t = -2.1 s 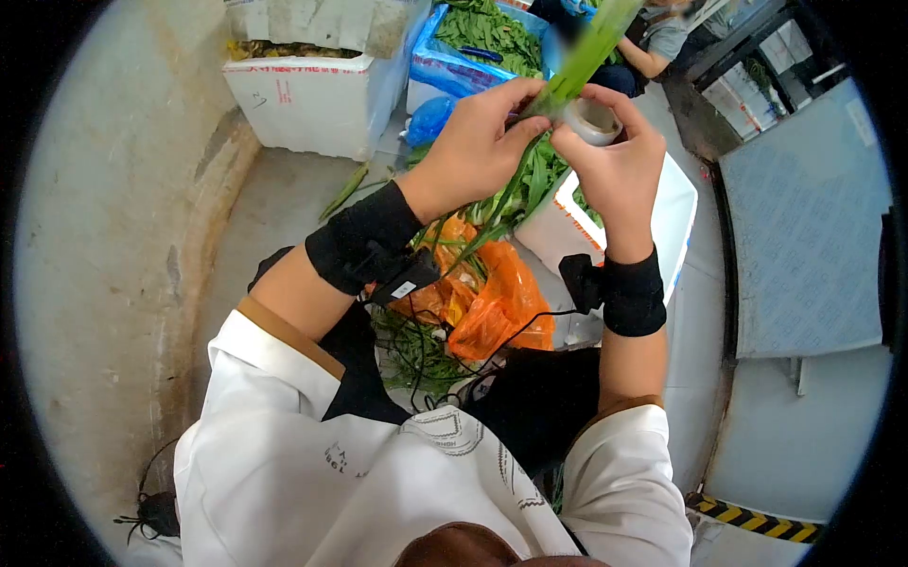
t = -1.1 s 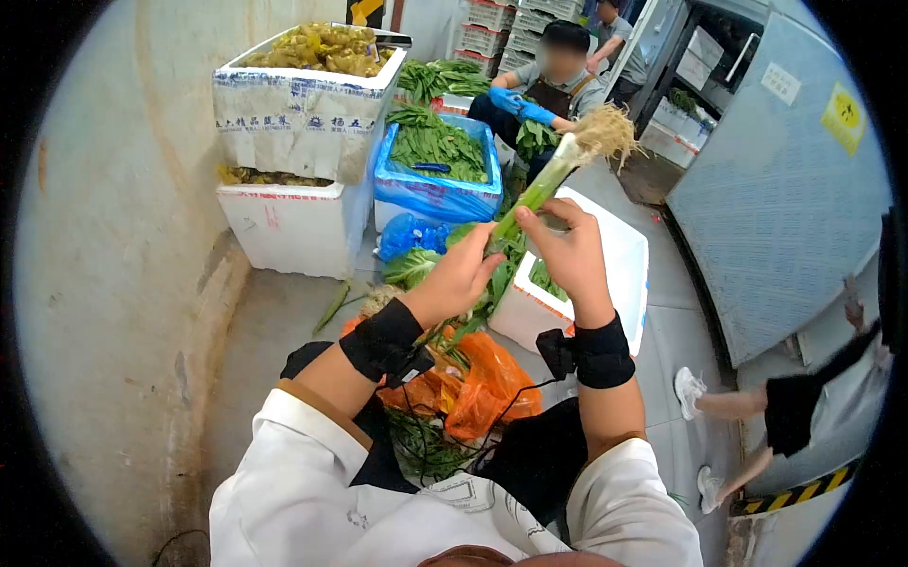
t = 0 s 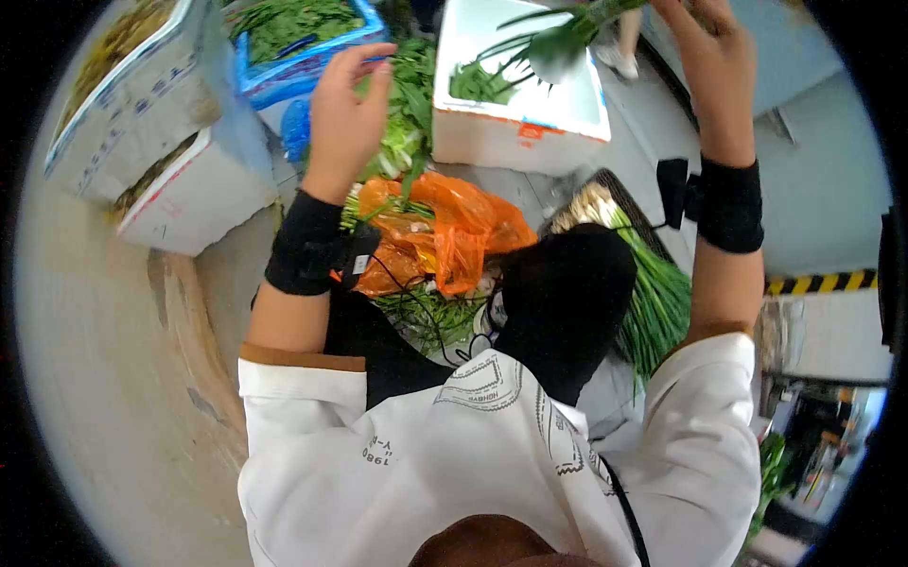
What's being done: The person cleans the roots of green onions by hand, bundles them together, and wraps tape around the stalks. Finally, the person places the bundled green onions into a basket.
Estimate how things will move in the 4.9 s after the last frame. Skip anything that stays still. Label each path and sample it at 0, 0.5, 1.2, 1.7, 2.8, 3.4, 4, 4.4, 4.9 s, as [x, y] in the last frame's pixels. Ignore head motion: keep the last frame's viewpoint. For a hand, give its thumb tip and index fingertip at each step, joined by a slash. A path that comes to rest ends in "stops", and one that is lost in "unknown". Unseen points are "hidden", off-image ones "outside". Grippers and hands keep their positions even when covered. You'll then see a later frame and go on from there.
bundle of green onions: [613, 9] [687, 123] [628, 205] [612, 203] [612, 203] [614, 215] [609, 207] stops
left hand: [373, 61]/[374, 43] [413, 103]/[418, 92] [401, 198]/[402, 199] [397, 207]/[395, 210] [400, 222]/[400, 220] [399, 218]/[397, 217] [402, 255]/[397, 255] [350, 205]/[343, 216] [325, 212]/[321, 221]
right hand: outside [677, 133]/[688, 122] [617, 206]/[622, 206] [631, 197]/[633, 198] [636, 187]/[640, 185] [610, 209]/[621, 211] [514, 176]/[513, 165] [487, 180]/[490, 168] [494, 182]/[496, 176]

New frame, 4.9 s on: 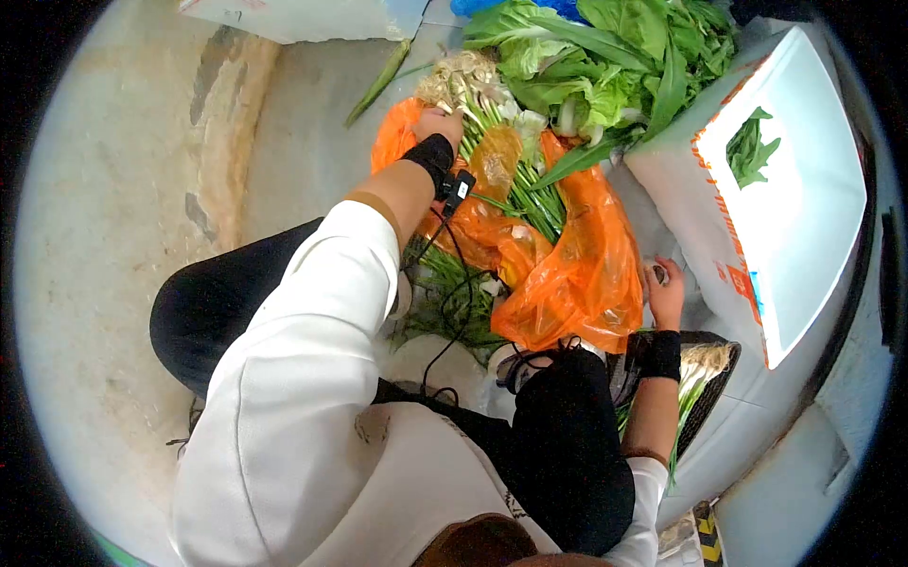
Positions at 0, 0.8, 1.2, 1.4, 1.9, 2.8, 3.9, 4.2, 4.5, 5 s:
roll of clear tape: [660, 274] [635, 390] hidden hidden hidden hidden hidden hidden hidden hidden
single green onion with roots: hidden [473, 91] [39, 215] hidden hidden outside [407, 137] [402, 200] [507, 348] [540, 300]
left hand: [458, 108]/[446, 113] [454, 60]/[465, 46] unknown
right hand: [649, 266]/[658, 260] [592, 230]/[594, 168] unknown

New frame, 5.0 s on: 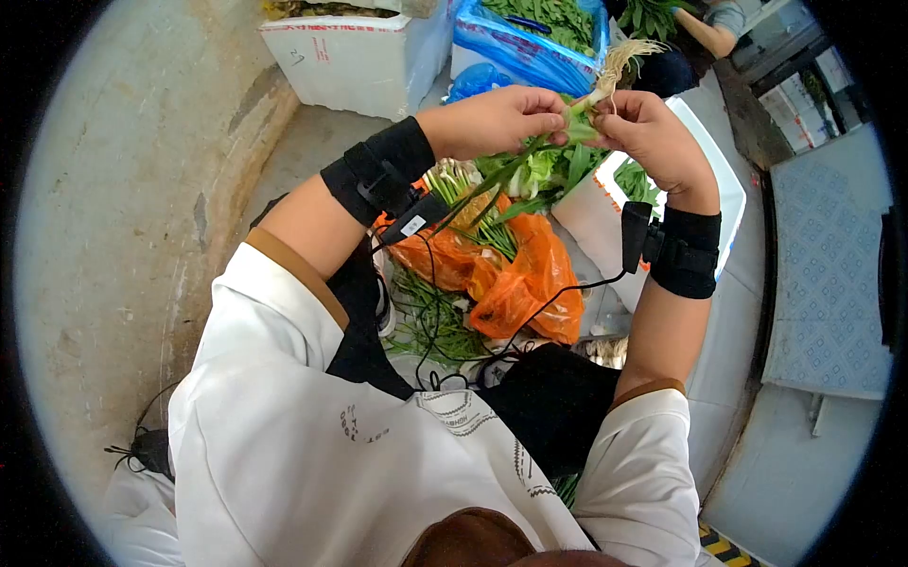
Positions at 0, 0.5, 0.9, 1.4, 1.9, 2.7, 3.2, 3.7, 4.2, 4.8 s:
single green onion with roots: [559, 125] [559, 122] [557, 117] [537, 97] [520, 100] [469, 125] [430, 87] [402, 60] [348, 81] [355, 81]
left hand: [565, 120]/[566, 130] [570, 132]/[575, 128] [571, 129]/[581, 105] [540, 105]/[544, 79] [522, 100]/[528, 74] [473, 126]/[481, 108] [436, 96]/[432, 87] [411, 55]/[418, 53] [368, 74]/[369, 72] [376, 74]/[379, 70]
right hand: [595, 114]/[590, 122] [612, 97]/[599, 101] [634, 88]/[615, 85] [631, 95]/[624, 100] [626, 103]/[614, 104] [609, 160]/[596, 154] [593, 160]/[598, 147] [466, 201]/[462, 183] [431, 184]/[431, 170] [425, 174]/[426, 165]

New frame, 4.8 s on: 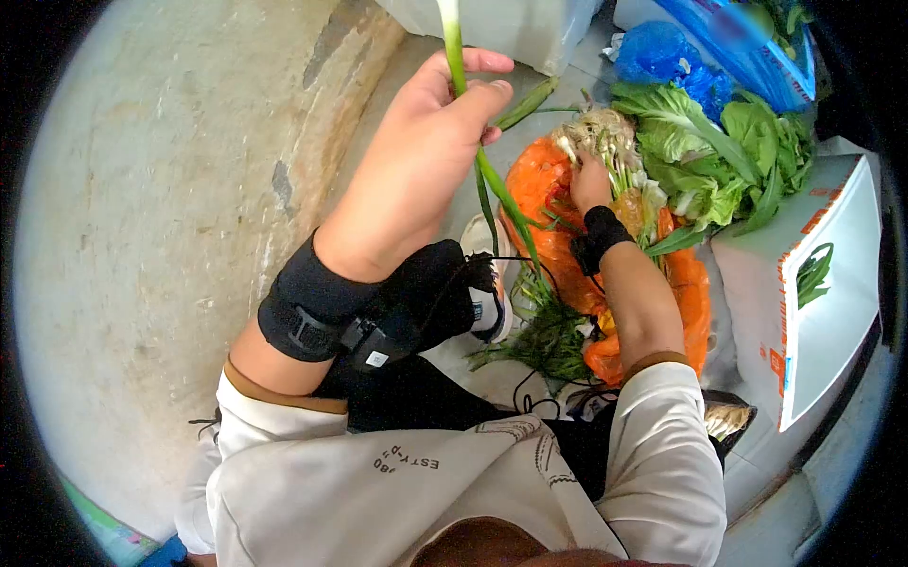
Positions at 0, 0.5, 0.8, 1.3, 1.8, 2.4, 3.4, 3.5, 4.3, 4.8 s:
single green onion with roots: [460, 88] [565, 85] [734, 281] [770, 421] [748, 426] [746, 443] [785, 480] [777, 473] [769, 479] [788, 488]
single green onion with white bulb: [582, 173] [681, 122] [851, 274] hidden [833, 454] [830, 468] [795, 504] [793, 496] [791, 499] [800, 507]
left hand: [506, 80]/[512, 61] [637, 82]/[637, 46] [824, 312]/[836, 244] unknown
right hand: [575, 161]/[577, 147] [697, 96]/[686, 62] unknown

